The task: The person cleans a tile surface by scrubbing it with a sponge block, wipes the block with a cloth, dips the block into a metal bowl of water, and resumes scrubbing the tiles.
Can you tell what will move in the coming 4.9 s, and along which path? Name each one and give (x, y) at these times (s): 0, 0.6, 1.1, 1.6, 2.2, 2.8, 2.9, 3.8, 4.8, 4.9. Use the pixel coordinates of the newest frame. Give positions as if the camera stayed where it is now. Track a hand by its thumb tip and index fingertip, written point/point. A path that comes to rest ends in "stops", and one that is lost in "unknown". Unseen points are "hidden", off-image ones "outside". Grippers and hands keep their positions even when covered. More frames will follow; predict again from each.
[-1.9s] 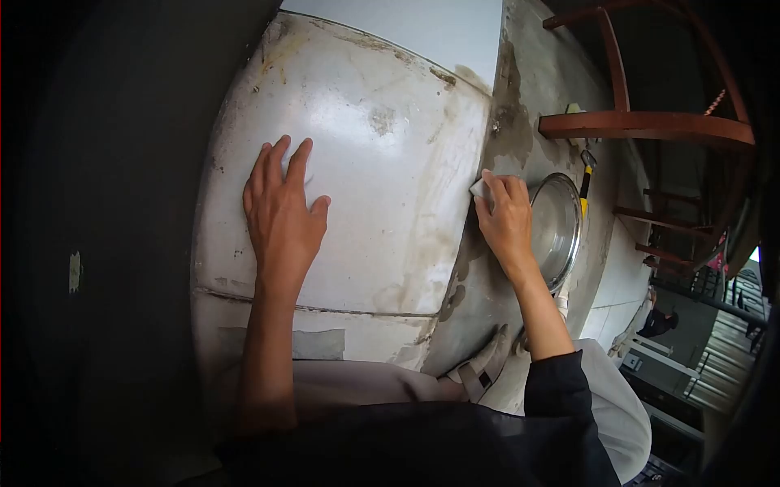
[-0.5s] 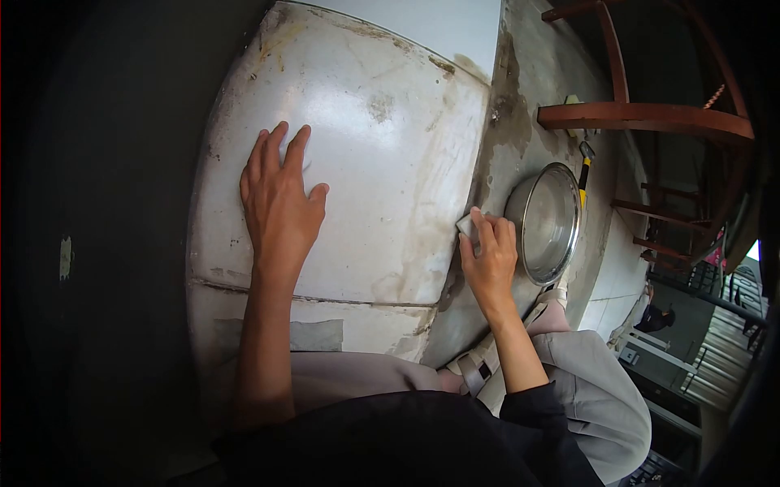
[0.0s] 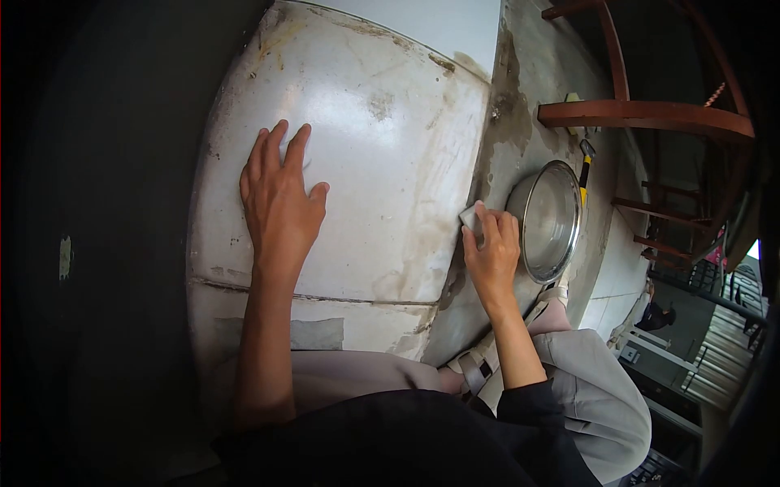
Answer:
white-grey sponge block: (470, 218) (460, 208) (452, 202) (440, 234) (450, 201) (455, 181) (433, 248) (435, 226) (432, 202) (445, 162)
right hand: (471, 230)/(480, 201) (458, 221)/(471, 194) (450, 217)/(466, 192) (442, 239)/(456, 214) (444, 213)/(462, 186) (448, 203)/(468, 177) (428, 261)/(446, 236) (435, 234)/(450, 207) (435, 214)/(446, 182) (445, 173)/(455, 145)

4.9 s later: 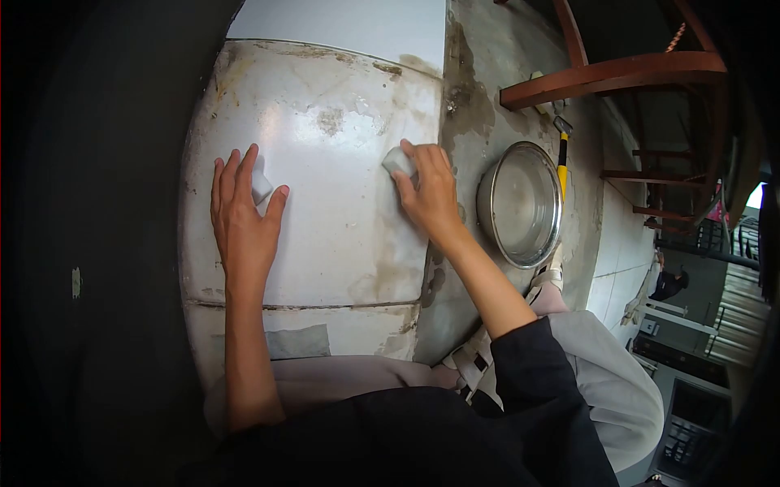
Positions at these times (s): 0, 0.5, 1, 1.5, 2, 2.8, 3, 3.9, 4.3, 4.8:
white-grey sponge block: (397, 163) (408, 135) (422, 89) (421, 80) (426, 110) (427, 99) (422, 110) (426, 94) (425, 97) (432, 81)
right hand: (400, 174)/(404, 145) (405, 141)/(417, 116) (421, 91)/(432, 73) (420, 82)/(431, 67) (426, 119)/(436, 98) (424, 112)/(434, 91) (422, 116)/(431, 95) (422, 101)/(432, 83) (423, 104)/(433, 82) (428, 91)/(440, 72)

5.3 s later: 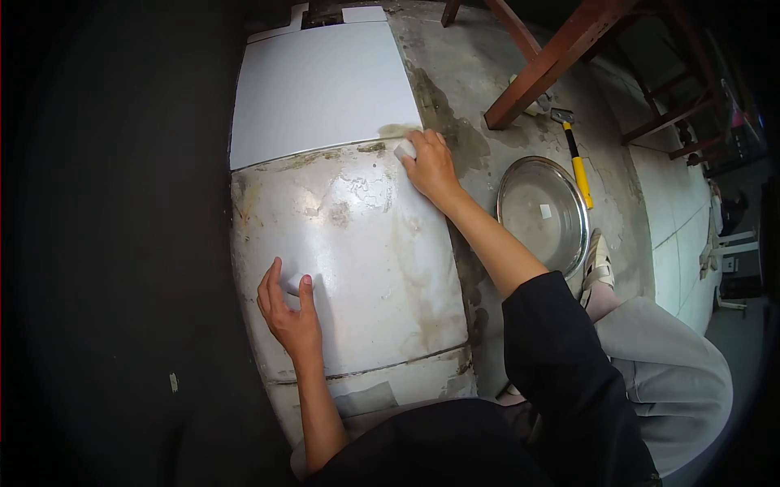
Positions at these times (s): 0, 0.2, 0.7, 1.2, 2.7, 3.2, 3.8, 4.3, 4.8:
white-grey sponge block: (406, 152) (405, 181) (407, 186) (414, 282) stops
grey cloth: hidden hidden hidden hidden (513, 304) outside outside outside outside
left hand: (307, 284)/(279, 264) (304, 280)/(277, 260) (304, 277)/(277, 259) (306, 288)/(280, 268) (493, 328)/(462, 269) outside/(502, 458) outside outside outside/(477, 458)
right hand: (406, 158)/(409, 135) (406, 190)/(404, 167) (408, 196)/(407, 172) (433, 312)/(437, 278) (533, 278)/(532, 275) outside/(579, 459) outside outside outside/(522, 481)

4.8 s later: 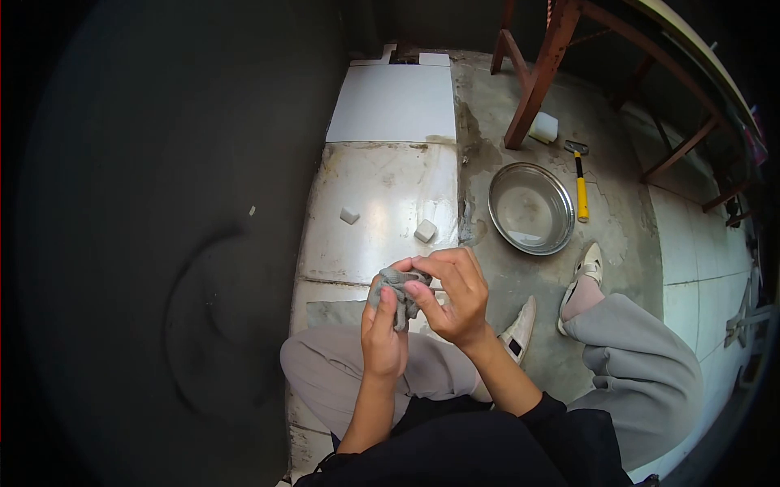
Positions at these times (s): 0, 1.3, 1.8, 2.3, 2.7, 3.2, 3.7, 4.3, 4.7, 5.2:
white-grey sponge block: (425, 230) (425, 230) (425, 230) (423, 225) (421, 222) (431, 216) (438, 171) (439, 174) (434, 172) (434, 158)
grey cloth: (397, 291) (430, 243) (427, 240) (412, 226) (407, 238) (413, 229) (421, 182) (424, 183) (420, 180) (421, 175)
left hand: (385, 287)/(404, 265) (417, 252)/(414, 245) (414, 238)/(411, 234) (395, 237)/(390, 227) (386, 233)/(381, 223) (378, 213)/(377, 206) stops
right hand: (407, 286)/(420, 267) (445, 233)/(444, 226) (443, 224)/(446, 221) (411, 225)/(416, 211) (419, 231)/(424, 217) (426, 219)/(431, 203) (432, 171)/(436, 155) (430, 178)/(438, 161) (425, 174)/(433, 158) (426, 160)/(431, 145)

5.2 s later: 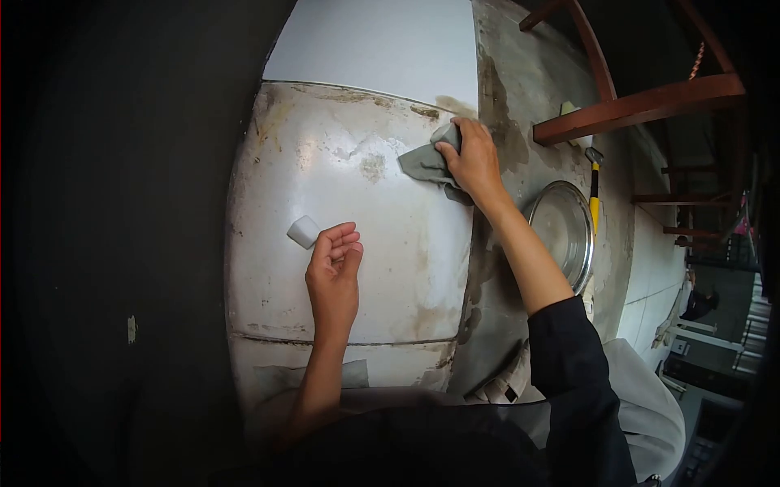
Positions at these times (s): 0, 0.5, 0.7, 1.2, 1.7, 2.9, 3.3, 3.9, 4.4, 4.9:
white-grey sponge block: (446, 136) (449, 112) (443, 135) (453, 114) (455, 133) (442, 180) (439, 185) (425, 234) (423, 227) (425, 217)
grey cloth: (425, 164) (431, 134) (425, 158) (435, 138) (438, 148) (418, 192) (412, 205) (405, 265) (403, 266) (405, 249)
left hand: (356, 245)/(352, 228) (359, 250)/(355, 232) (359, 244)/(356, 227) (359, 248)/(354, 230) (360, 248)/(357, 229) (368, 248)/(365, 229) (371, 250)/(366, 230) (373, 248)/(368, 227) (369, 249)/(364, 228) (377, 252)/(373, 232)
right hand: (440, 143)/(453, 120) (444, 121)/(457, 99) (439, 140)/(451, 117) (446, 123)/(459, 104) (451, 142)/(463, 120) (436, 187)/(456, 169) (432, 195)/(452, 175) (419, 246)/(435, 221) (417, 239)/(433, 214) (418, 228)/(435, 204)

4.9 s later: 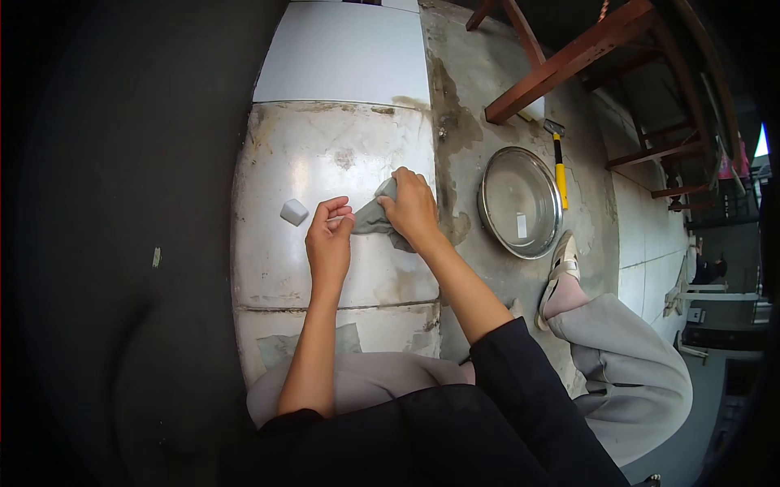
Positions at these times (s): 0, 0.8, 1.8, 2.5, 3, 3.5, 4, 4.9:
white-grey sponge block: (389, 189) (478, 214) (449, 209) (512, 209) (521, 209) (522, 204) (423, 196) (402, 137)
grey cloth: (377, 218) (445, 235) (458, 234) (514, 235) (526, 215) (531, 220) (434, 204) (407, 144)
left hand: (350, 216)/(346, 202) (438, 271)/(439, 253) (457, 284)/(463, 263) (449, 280)/(457, 258) (404, 243)/(407, 222) (392, 236)/(393, 214) (346, 214)/(338, 193) (334, 214)/(325, 198)
right hand: (385, 199)/(396, 177) (473, 224)/(488, 211) (479, 226)/(466, 204) (531, 218)/(518, 208) (521, 217)/(530, 198) (533, 206)/(530, 197) (431, 202)/(438, 183) (405, 147)/(404, 124)

